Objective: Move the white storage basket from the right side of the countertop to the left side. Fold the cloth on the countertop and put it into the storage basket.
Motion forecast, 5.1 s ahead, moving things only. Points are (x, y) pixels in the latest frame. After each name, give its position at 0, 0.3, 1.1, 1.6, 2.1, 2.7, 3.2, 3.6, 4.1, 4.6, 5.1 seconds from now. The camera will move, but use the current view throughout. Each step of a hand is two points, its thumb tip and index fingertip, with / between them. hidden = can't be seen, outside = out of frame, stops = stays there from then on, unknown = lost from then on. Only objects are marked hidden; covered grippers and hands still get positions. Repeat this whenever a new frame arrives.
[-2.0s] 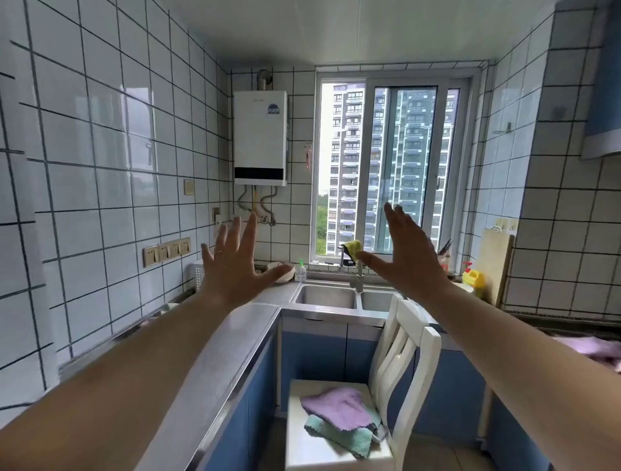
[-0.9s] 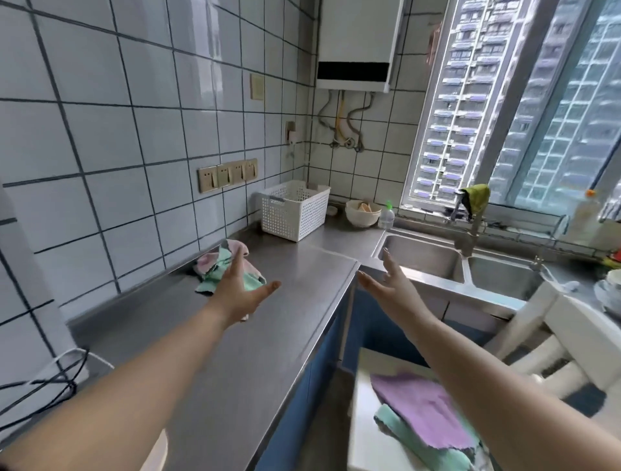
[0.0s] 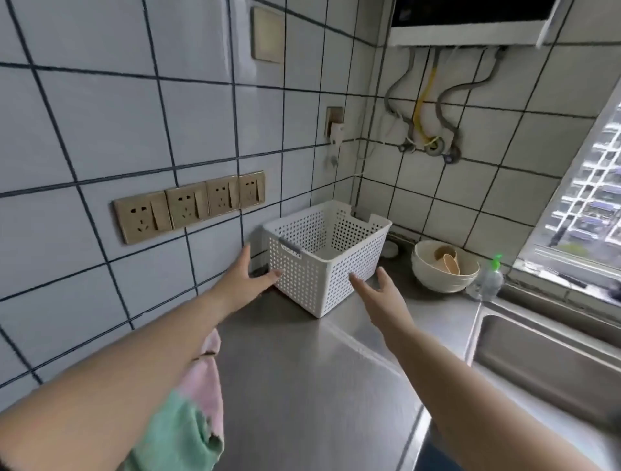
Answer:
white perforated storage basket: (327, 256) (327, 256) (323, 251) (322, 259) (238, 354) outside outside outside outside outside outside
left hand: (286, 266)/(250, 239) (285, 230)/(258, 216) (290, 236)/(276, 229) (275, 259)/(258, 256) (106, 423)/(117, 395) unknown
right hand: (347, 268)/(377, 260) (328, 244)/(352, 246) (336, 268)/(351, 251) (349, 301)/(353, 263) (317, 439)/(302, 367) outside outside outside outside outside unknown

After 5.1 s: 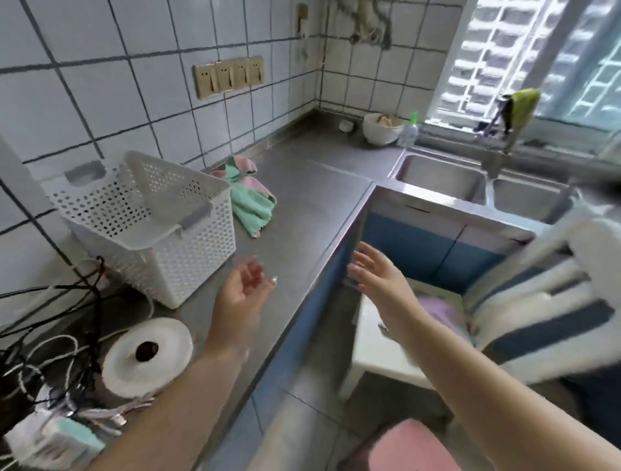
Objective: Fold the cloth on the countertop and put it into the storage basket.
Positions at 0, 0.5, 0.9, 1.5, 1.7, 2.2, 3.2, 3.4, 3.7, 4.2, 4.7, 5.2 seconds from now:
left hand: (271, 280)/(262, 255) (533, 395)/(511, 349) outside outside outside outside outside outside outside outside outside outside
right hand: (347, 267)/(353, 243) outside outside outside outside outside outside outside outside outside outside outside

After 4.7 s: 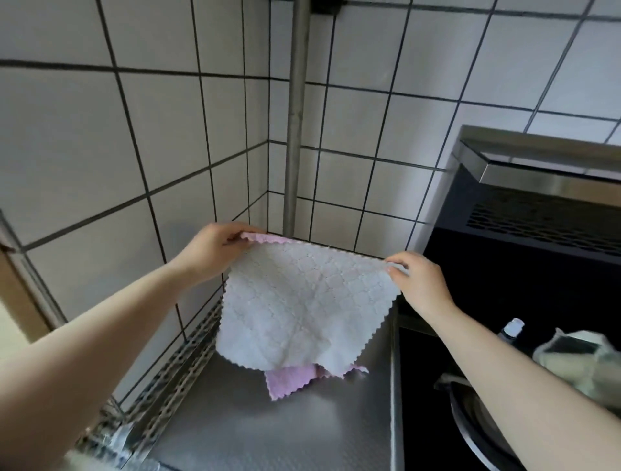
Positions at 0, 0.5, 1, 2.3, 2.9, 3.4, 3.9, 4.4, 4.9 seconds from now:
purple and grey cloth: (306, 303) (307, 382) outside (292, 451) (289, 456) outside outside (246, 468) (235, 419)
left hand: (251, 239)/(265, 238) (226, 345)/(218, 365) outside outside/(283, 445) outside outside outside outside (220, 424)/(216, 446)
right hand: (389, 267)/(385, 262) (387, 369)/(391, 379) outside outside/(293, 446) (318, 467)/(306, 450) (297, 452)/(285, 441) outside outside (281, 404)/(278, 410)

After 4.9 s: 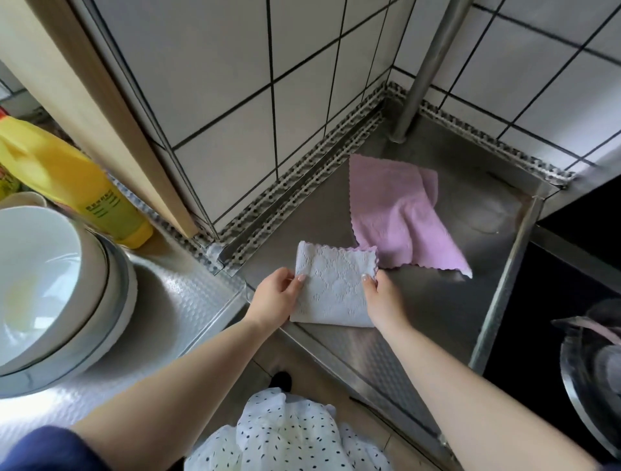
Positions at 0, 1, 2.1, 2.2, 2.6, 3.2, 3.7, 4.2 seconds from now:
purple and grey cloth: (334, 285) (329, 276) (281, 270) (280, 270) (269, 266) (293, 263) stops
pink and grey cloth: (400, 215) (400, 215) (400, 215) (400, 215) (400, 215) (395, 213) (442, 198) (466, 158)
left hand: (303, 272)/(296, 287) (320, 294)/(312, 264) (250, 268)/(257, 242) (253, 273)/(255, 246) (300, 276)/(312, 262) (371, 257)/(375, 254) (385, 155)/(398, 150) (418, 42)/(437, 38)
right hand: (365, 275)/(360, 278) (334, 299)/(339, 273) (304, 299)/(293, 288) (301, 298)/(291, 288) (350, 289)/(343, 280) (448, 290)/(451, 269) (512, 227)/(519, 212) outside

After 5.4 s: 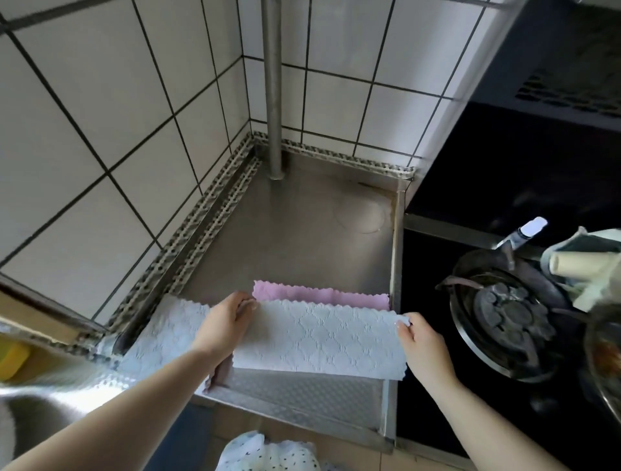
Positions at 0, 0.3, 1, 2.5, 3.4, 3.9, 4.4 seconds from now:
pink and grey cloth: (320, 332) (321, 323) (320, 316) (311, 360) (315, 382) (312, 340) (310, 337)
left hand: (253, 302)/(253, 303) (258, 281)/(257, 284) (298, 321)/(305, 298) (276, 359)/(278, 360) (288, 415)/(296, 383) (283, 330)/(272, 354) (276, 329)/(263, 313)
right hand: (400, 325)/(399, 330) (393, 302)/(397, 308) (328, 325)/(325, 313) (348, 345)/(327, 338) (360, 438)/(338, 410) (340, 317)/(337, 327) (350, 305)/(354, 304)

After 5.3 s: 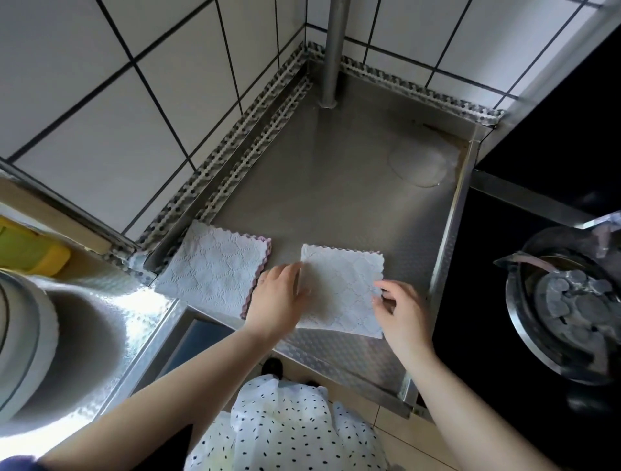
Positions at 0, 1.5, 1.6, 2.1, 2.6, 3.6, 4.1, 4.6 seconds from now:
pink and grey cloth: (340, 289) (221, 265) (222, 265) (219, 266) (257, 285) outside outside hidden
left hand: (304, 287)/(301, 263) (209, 276)/(212, 255) (209, 274)/(211, 257) (188, 272)/(187, 240) (219, 268)/(216, 244) outside unknown
right hand: (374, 300)/(372, 283) (219, 289)/(231, 258) (223, 289)/(236, 261) (244, 280)/(258, 260) (286, 288)/(285, 279) outside unknown

